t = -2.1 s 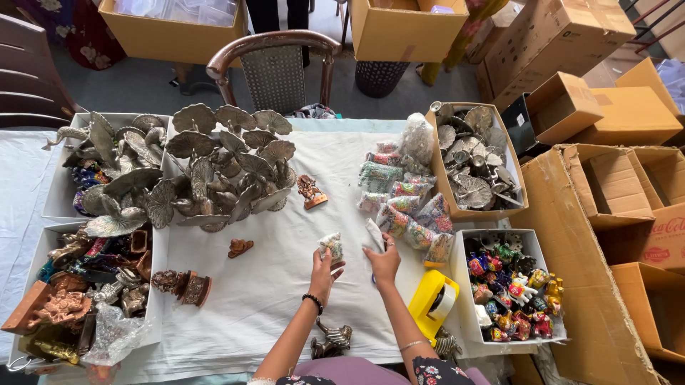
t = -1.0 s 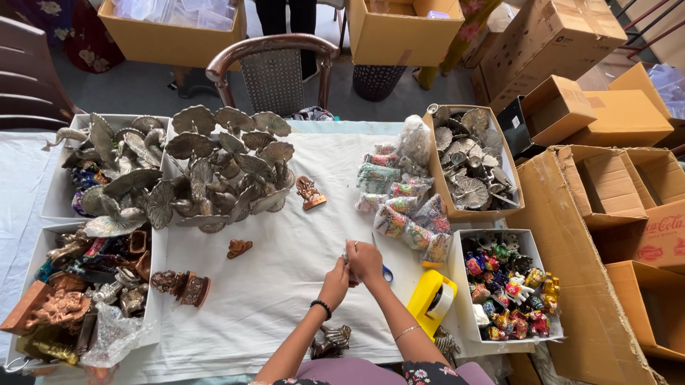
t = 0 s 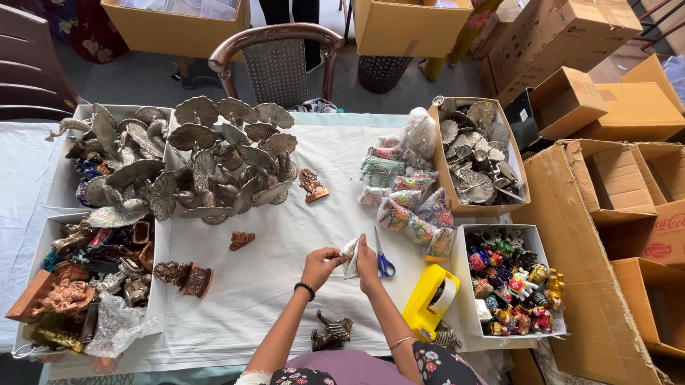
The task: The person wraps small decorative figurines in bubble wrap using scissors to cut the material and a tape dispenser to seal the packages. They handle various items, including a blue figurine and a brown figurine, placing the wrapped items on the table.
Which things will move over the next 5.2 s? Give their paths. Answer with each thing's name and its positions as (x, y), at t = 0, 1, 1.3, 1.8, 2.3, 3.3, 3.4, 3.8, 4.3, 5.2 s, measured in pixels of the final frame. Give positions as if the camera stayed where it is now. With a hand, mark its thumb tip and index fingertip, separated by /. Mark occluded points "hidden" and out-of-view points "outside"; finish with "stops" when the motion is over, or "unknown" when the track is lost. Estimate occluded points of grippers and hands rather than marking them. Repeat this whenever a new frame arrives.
small plastic-wrapped figurine: (348, 249) (342, 247) (349, 246) (321, 262) (324, 259) (331, 261) (330, 261) (334, 260) (340, 266) (336, 243)
white wiping cloth: (352, 262) (348, 260) (352, 261) (326, 272) (327, 266) (357, 262) (347, 268) (339, 274) (354, 263) (349, 239)
left hand: (345, 259)/(344, 256) (337, 249)/(339, 239) (338, 246)/(346, 236) (318, 245)/(341, 243) (319, 243)/(327, 244) (333, 264)/(325, 255) (334, 263)/(334, 259) (331, 262)/(338, 260) (332, 261)/(344, 258) (323, 240)/(339, 236)
right hand: (364, 235)/(349, 249) (359, 237)/(350, 252) (367, 244)/(358, 248) (328, 249)/(337, 236) (329, 276)/(329, 256) (365, 266)/(363, 251) (350, 276)/(343, 264) (343, 280)/(335, 268) (349, 262)/(352, 251) (346, 239)/(349, 230)

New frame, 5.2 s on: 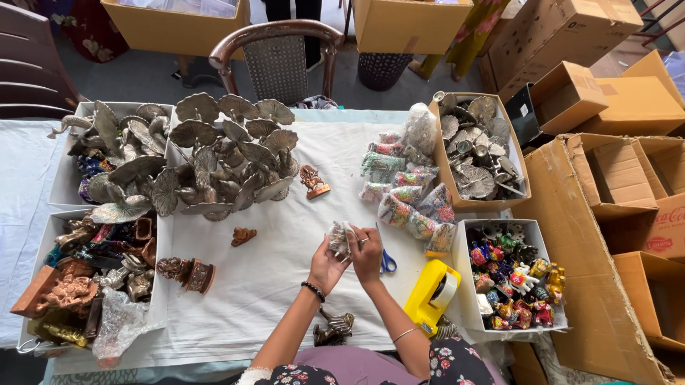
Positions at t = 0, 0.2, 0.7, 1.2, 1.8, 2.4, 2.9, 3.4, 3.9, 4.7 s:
small plastic-wrapped figurine: (338, 238) (335, 233) (332, 224) (333, 208) (339, 210) (345, 212) (354, 211) (388, 227) (413, 241) (412, 241)
white wiping cloth: (351, 234) (342, 229) hidden hidden hidden (366, 200) hidden hidden hidden (381, 239)
left hand: (326, 236)/(342, 231) (327, 233)/(345, 231) (321, 220)/(337, 219) (328, 200)/(342, 201) (335, 201)/(348, 198) (329, 204)/(341, 199) (341, 209)/(351, 204) (348, 223)/(345, 216) (272, 244)/(262, 230) (298, 239)/(301, 234)
right hand: (349, 234)/(351, 225) (339, 240)/(339, 229) (341, 213)/(341, 213) (344, 186)/(340, 190) (342, 199)/(339, 187) (382, 192)/(365, 189) (370, 198)/(356, 203) (382, 234)/(391, 220) (417, 241)/(430, 230) (483, 229)/(486, 222)

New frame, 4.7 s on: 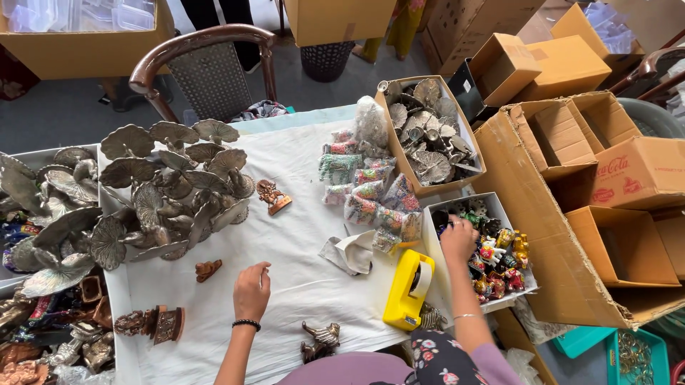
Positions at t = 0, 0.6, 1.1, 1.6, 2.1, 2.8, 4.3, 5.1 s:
white wiping cloth: (350, 252) (350, 252) (350, 252) (348, 256) (320, 249) (313, 253) (306, 259) (340, 273)
blue painted elephant figurine: (442, 226) (447, 232) (372, 248) (320, 257) (302, 259) (292, 252) hidden (289, 281)
left hand: (265, 272)/(268, 266) (290, 258)/(295, 252) (330, 255)/(340, 253) (301, 251)/(309, 245) (289, 246)/(303, 239) (276, 240)/(292, 232) (286, 243)/(304, 233) (273, 247)/(290, 261)
right hand: (451, 222)/(453, 213) (444, 228)/(450, 222) (387, 238)/(386, 240) (344, 277)/(345, 263) (313, 270)/(320, 259) (314, 262)/(314, 254) (319, 243)/(313, 236) (356, 260)/(352, 251)

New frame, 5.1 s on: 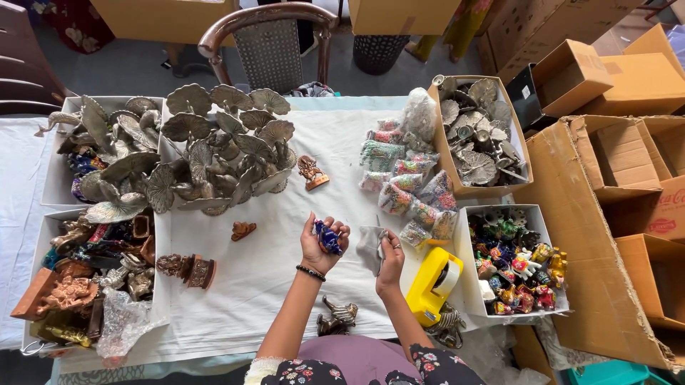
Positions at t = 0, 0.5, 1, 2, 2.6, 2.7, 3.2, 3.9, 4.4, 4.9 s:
white wiping cloth: (370, 247) (363, 252) (355, 259) (351, 274) (347, 278) (344, 279) (344, 273) (342, 266) (359, 251) (336, 238)
left hand: (311, 211)/(326, 227) (319, 210)/(330, 227) (319, 206)/(332, 226) (311, 211)/(327, 229) (306, 214)/(323, 231) (303, 215)/(322, 230) (315, 211)/(325, 227) (320, 205)/(330, 221) (316, 198)/(328, 217) (317, 219)/(342, 227)
right hand: (386, 239)/(383, 229) (354, 256)/(340, 244) (352, 252)/(349, 244) (344, 246)/(341, 240) (337, 250)/(337, 242) (336, 250)/(335, 243) (338, 247)/(337, 242) (342, 242)/(339, 240) (369, 232)/(365, 232) (332, 264)/(331, 246)

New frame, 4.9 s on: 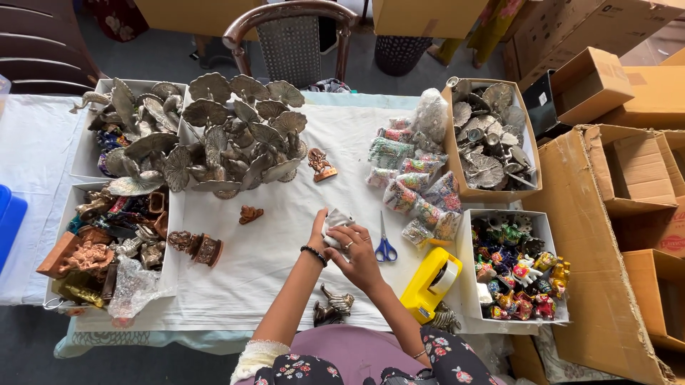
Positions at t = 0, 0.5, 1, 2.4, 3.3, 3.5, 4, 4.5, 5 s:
white wiping cloth: (337, 224) (343, 243) (352, 256) (348, 229) (347, 220) (350, 251) (331, 226) (325, 238) (335, 240)
blue painted elephant figurine: (332, 230) (334, 242) (343, 245) (335, 240) (348, 229) (350, 233) (338, 226) (327, 219) (330, 214)
left hand: (322, 207)/(346, 217) (322, 220)/(341, 229) (333, 226)/(345, 226) (330, 225)/(336, 225) (321, 208)/(346, 208) (341, 220)/(354, 213) (329, 217)/(349, 212) (319, 207)/(336, 202) (326, 200)/(343, 194)
right hand: (331, 249)/(332, 231) (339, 260)/(340, 232) (352, 244)/(349, 241) (338, 235)/(339, 222) (337, 232)/(351, 218) (366, 218)/(349, 227) (336, 230)/(347, 209) (318, 253)/(315, 227) (328, 222)/(335, 200)

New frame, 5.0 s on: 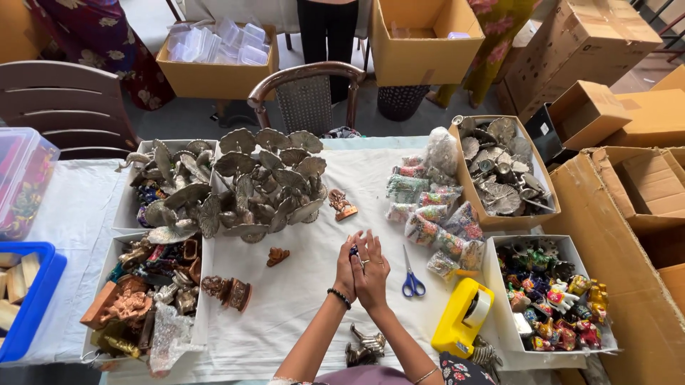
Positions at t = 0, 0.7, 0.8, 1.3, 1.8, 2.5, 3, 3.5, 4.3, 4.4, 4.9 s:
white wiping cloth: (360, 277) (371, 280) (365, 280) (340, 277) (382, 222) (346, 251) (345, 249) (349, 246) (344, 264) (354, 260) (356, 254)
blue painted elephant figurine: (353, 251) (353, 286) (349, 286) (344, 259) (347, 265) (351, 277) stops
left hand: (349, 238)/(364, 231) (360, 270)/(363, 269) (352, 266)/(357, 264) (325, 245)/(350, 238) (324, 244)/(346, 241) (341, 256)/(359, 250) (340, 255)/(355, 252) (337, 251)/(355, 246) (334, 249)/(352, 238) (345, 254)/(357, 250) (327, 252)/(356, 255)
right hand: (353, 258)/(358, 237) (371, 254)/(365, 264) (365, 268)/(357, 267) (341, 268)/(343, 264) (392, 237)/(393, 239) (355, 251)/(352, 237) (357, 246)/(359, 231) (359, 244)/(354, 244) (357, 268)/(351, 252) (357, 248)/(360, 231) (364, 258)/(361, 245)

